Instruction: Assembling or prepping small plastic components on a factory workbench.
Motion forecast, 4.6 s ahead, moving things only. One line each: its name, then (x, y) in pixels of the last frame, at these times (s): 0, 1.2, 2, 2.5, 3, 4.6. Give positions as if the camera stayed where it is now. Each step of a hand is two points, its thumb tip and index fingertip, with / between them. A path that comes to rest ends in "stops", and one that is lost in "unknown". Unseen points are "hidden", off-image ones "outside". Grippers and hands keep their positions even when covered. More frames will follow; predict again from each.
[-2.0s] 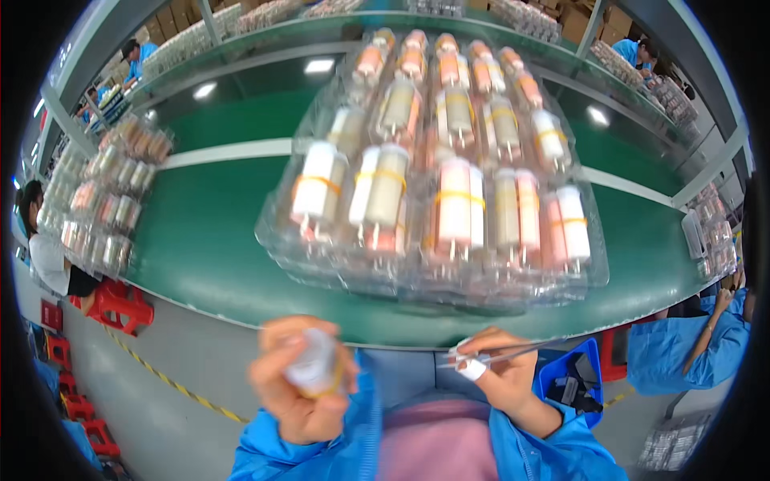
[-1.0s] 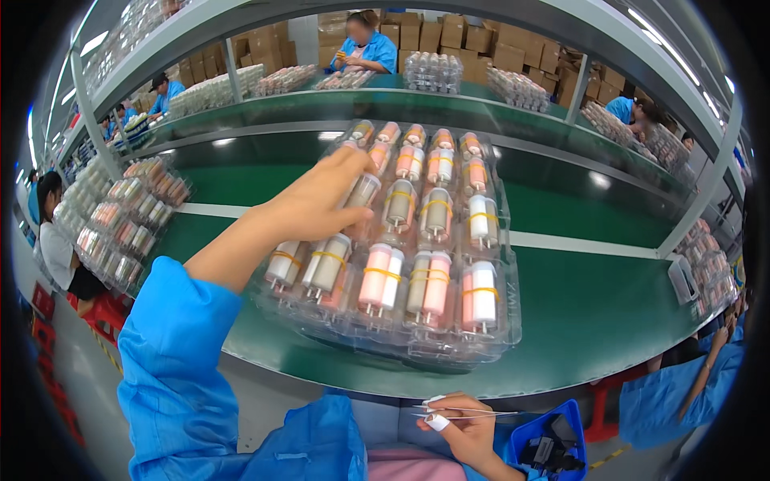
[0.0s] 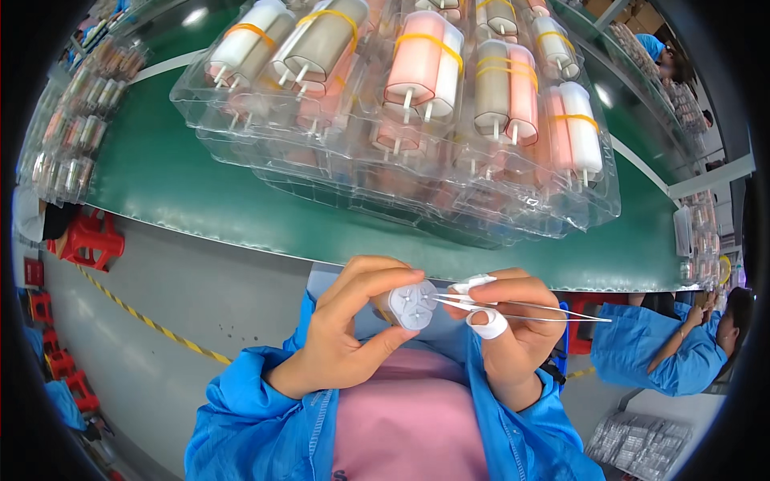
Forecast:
metal tweezers with white tips: (520, 309) (507, 308) (508, 310) (498, 299) (510, 308) (511, 310)
left hand: (414, 330)/(418, 271) (413, 322)/(427, 264) (413, 316)/(422, 266) (406, 311)/(429, 268) (412, 321)/(423, 269) (414, 320)/(427, 272)
right hand: (459, 319)/(473, 293) (452, 314)/(460, 293) (449, 315)/(456, 296) (443, 304)/(445, 290) (450, 317)/(463, 293) (447, 304)/(448, 289)

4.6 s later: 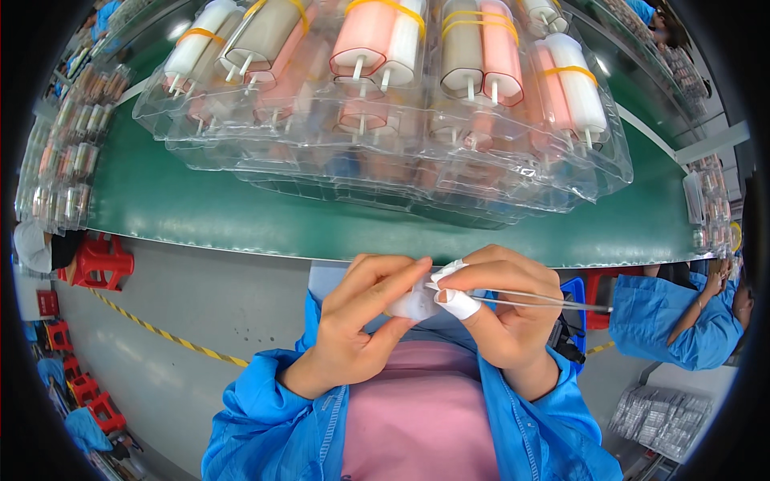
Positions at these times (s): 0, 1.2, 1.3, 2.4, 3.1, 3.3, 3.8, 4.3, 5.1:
metal tweezers with white tips: (517, 297) (524, 293) (525, 292) (520, 306) (518, 312) (523, 311) (552, 275) (529, 301) (523, 296)
left hand: (416, 313)/(424, 261) (427, 327)/(432, 262) (426, 325)/(432, 264) (425, 311)/(416, 243) (421, 309)/(416, 247) (421, 311)/(422, 248) (426, 316)/(418, 255) (435, 322)/(430, 258) (436, 322)/(433, 260)
right hand: (448, 295)/(446, 279) (456, 295)/(460, 280) (456, 294)/(460, 279) (451, 312)/(462, 289) (448, 315)/(453, 295) (448, 316)/(452, 296) (498, 292)/(502, 258) (465, 309)/(472, 283) (459, 303)/(466, 283)

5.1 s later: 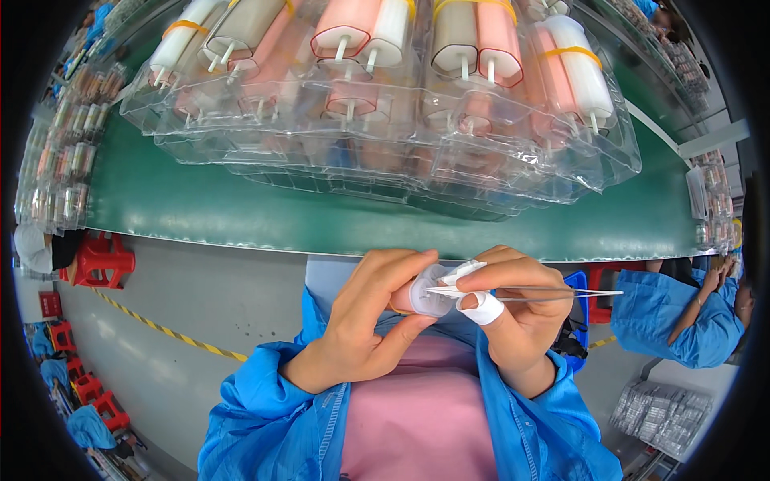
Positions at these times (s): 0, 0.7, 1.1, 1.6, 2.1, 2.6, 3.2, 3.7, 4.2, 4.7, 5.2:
metal tweezers with white tips: (523, 292) (529, 295) (551, 280) (526, 291) (528, 293) (529, 294) (527, 295) (560, 290) (543, 279) (541, 278) (528, 291)
right hand: (457, 299)/(464, 278) (450, 299)/(456, 281) (484, 296)/(493, 259) (469, 299)/(480, 268) (465, 296)/(471, 275) (466, 295)/(472, 277) (465, 289)/(464, 276) (476, 292)/(493, 264) (489, 292)/(497, 254) (484, 290)/(489, 264) (462, 297)/(469, 275)

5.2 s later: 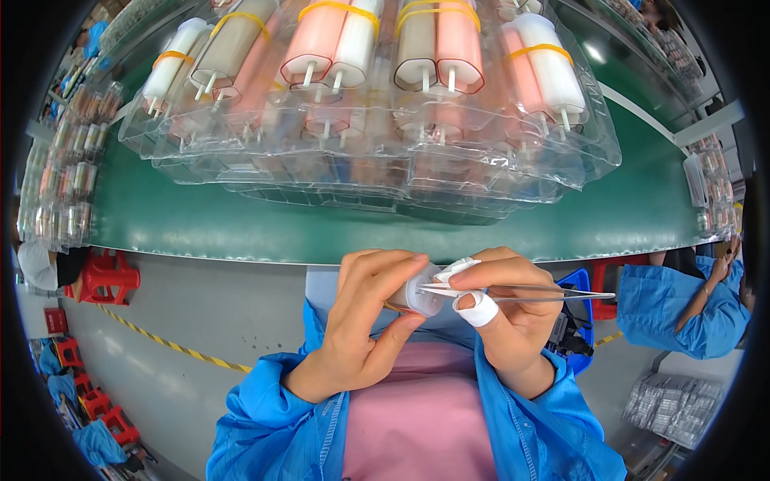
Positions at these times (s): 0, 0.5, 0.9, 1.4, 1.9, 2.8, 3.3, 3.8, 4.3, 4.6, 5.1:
metal tweezers with white tips: (517, 292) (517, 291) (519, 289) (516, 254) (526, 287) (526, 291) (530, 270) (523, 289) stops
right hand: (451, 300)/(457, 279) (454, 298)/(459, 280) (453, 295)/(457, 277) (448, 280)/(443, 266) (460, 298)/(468, 278) (450, 291)/(452, 276) (475, 285)/(479, 265) (456, 299)/(466, 276) (462, 291)/(467, 273) stops

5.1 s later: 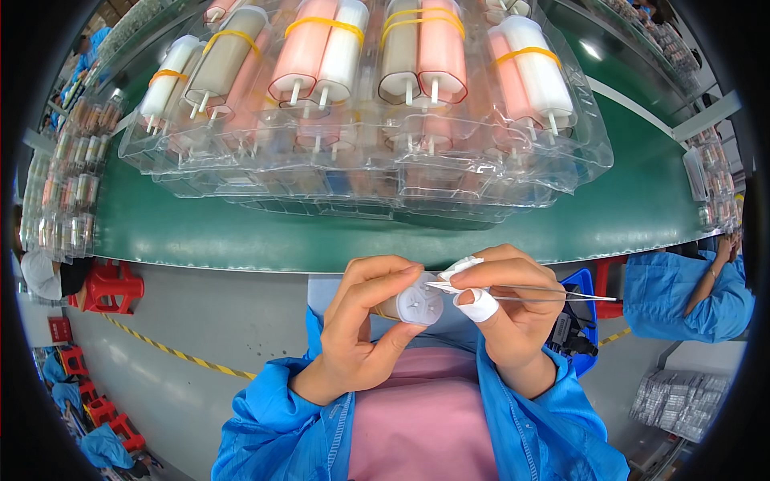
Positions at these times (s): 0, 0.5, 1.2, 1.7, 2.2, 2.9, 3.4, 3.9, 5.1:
rubber-banded bundle of three plastic tubes: (410, 299) (410, 300) (411, 298) (411, 296) (406, 298) (397, 292) (387, 296) (398, 294) (407, 306)
metal tweezers with white tips: (520, 292) (520, 295) (522, 293) (519, 288) (555, 306) (543, 303) (533, 291) (524, 295) (512, 315)
right hand: (455, 298)/(457, 277) (453, 299)/(458, 280) (455, 293)/(456, 278) (449, 288)/(449, 276) (474, 311)/(487, 288) (478, 313)/(488, 289) (476, 302)/(483, 279) (471, 306)/(474, 278) (437, 312)/(444, 290)

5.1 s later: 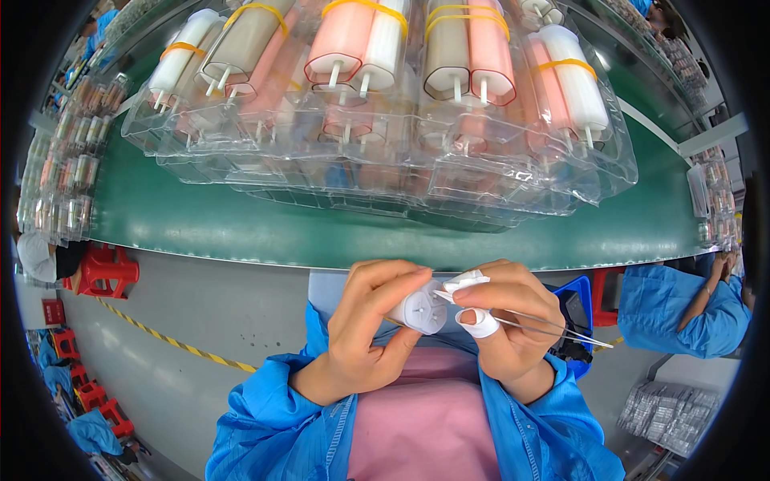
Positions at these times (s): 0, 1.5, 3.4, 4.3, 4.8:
metal tweezers with white tips: (523, 320) (535, 296) (526, 326) (509, 325) (542, 318)
left hand: (421, 320)/(423, 274) (420, 320)/(435, 282) (411, 312)/(429, 270) (415, 311)/(431, 273) (417, 316)/(409, 267)
right hand: (449, 314)/(458, 293) (467, 303)/(471, 288) (447, 329)/(456, 306) (448, 324)/(454, 306) (478, 317)/(486, 304)

